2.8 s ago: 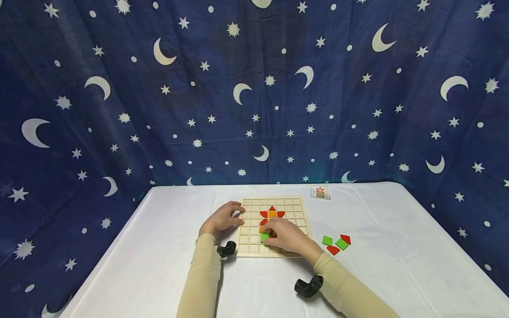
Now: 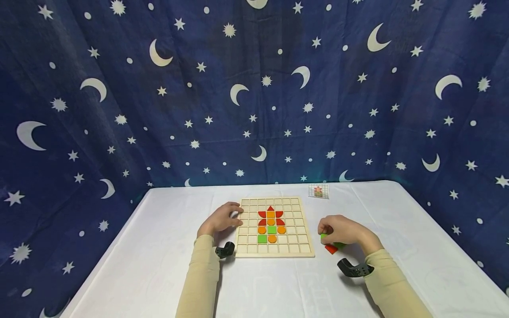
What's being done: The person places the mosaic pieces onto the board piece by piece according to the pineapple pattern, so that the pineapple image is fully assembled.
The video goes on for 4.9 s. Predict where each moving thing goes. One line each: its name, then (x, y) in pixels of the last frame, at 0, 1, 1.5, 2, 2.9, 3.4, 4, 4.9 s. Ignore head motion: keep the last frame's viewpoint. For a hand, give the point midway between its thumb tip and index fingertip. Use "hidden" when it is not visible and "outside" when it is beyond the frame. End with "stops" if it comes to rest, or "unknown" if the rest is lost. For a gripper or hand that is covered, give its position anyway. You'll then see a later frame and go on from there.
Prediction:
green square tile: (324, 238) (320, 226) (302, 225) (285, 235) (282, 239) stops
right hand: (324, 240) (321, 228) (303, 226) (285, 237) (284, 238) (313, 228) (339, 235) (340, 245)

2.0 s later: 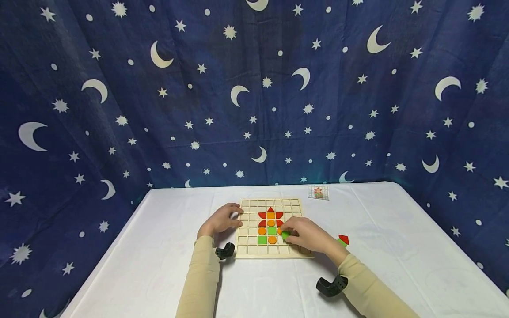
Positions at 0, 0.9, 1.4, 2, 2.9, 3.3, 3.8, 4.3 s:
green square tile: (341, 244) (341, 244) (341, 244) (341, 244) (336, 241) (335, 236) (311, 230) (282, 247)
right hand: (285, 237) (284, 238) (313, 229) (339, 236) (340, 246) (337, 241) (312, 233) (283, 250)

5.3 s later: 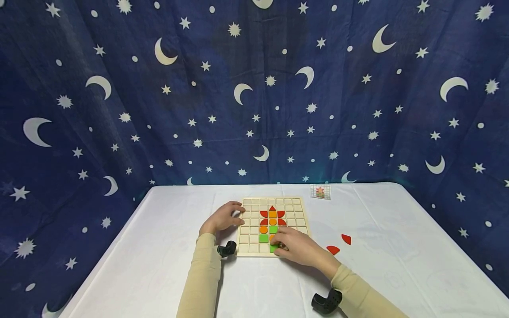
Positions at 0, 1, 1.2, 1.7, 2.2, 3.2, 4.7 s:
red quarter-circle tile: (347, 238) (347, 238) (347, 238) (346, 237) (344, 236) (340, 234) (284, 248)
right hand: (276, 251) (334, 231) (343, 235) (349, 244) (346, 242) (341, 241) (289, 249)

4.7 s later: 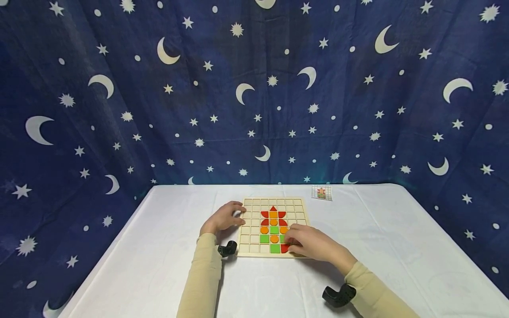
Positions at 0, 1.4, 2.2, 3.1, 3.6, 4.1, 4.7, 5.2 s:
red quarter-circle tile: hidden (332, 249) (327, 246) (312, 239) (269, 247) (265, 248) stops
right hand: (290, 249) (333, 253) (327, 247) (314, 245) (272, 252) (266, 252) stops

